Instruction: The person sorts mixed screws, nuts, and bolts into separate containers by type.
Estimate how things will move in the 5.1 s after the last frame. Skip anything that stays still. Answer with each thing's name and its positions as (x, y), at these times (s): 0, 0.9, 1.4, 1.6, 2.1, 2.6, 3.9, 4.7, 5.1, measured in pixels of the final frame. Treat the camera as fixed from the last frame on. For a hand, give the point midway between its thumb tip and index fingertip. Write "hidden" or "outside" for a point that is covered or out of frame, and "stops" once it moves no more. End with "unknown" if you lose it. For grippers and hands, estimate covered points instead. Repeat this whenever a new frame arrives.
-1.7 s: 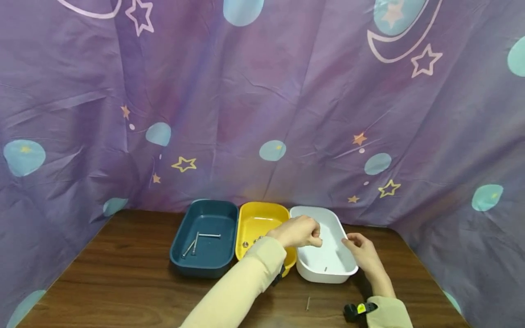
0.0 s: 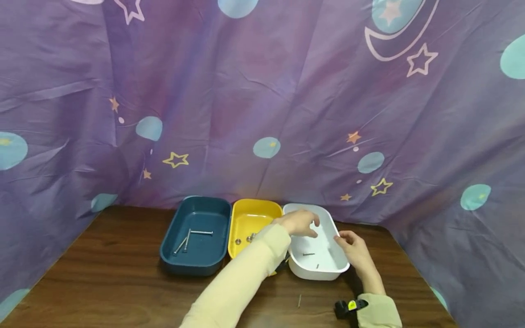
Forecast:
small metal screw: (299, 300) (299, 300) (299, 300) (300, 299) (301, 299) (300, 302) (324, 292) (322, 252) (317, 237)
left hand: (322, 229) (331, 265) (320, 288) (315, 295) (309, 296) (305, 297) (324, 288) (321, 247) (318, 235)

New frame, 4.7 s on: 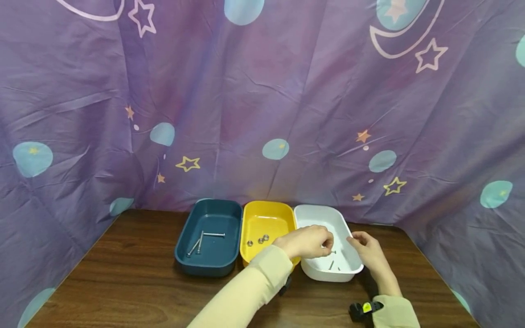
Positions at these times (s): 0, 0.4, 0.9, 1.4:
small metal screw: (333, 252) (328, 238) (330, 233) (333, 229)
left hand: (332, 248) (329, 236) (332, 229) (333, 227)

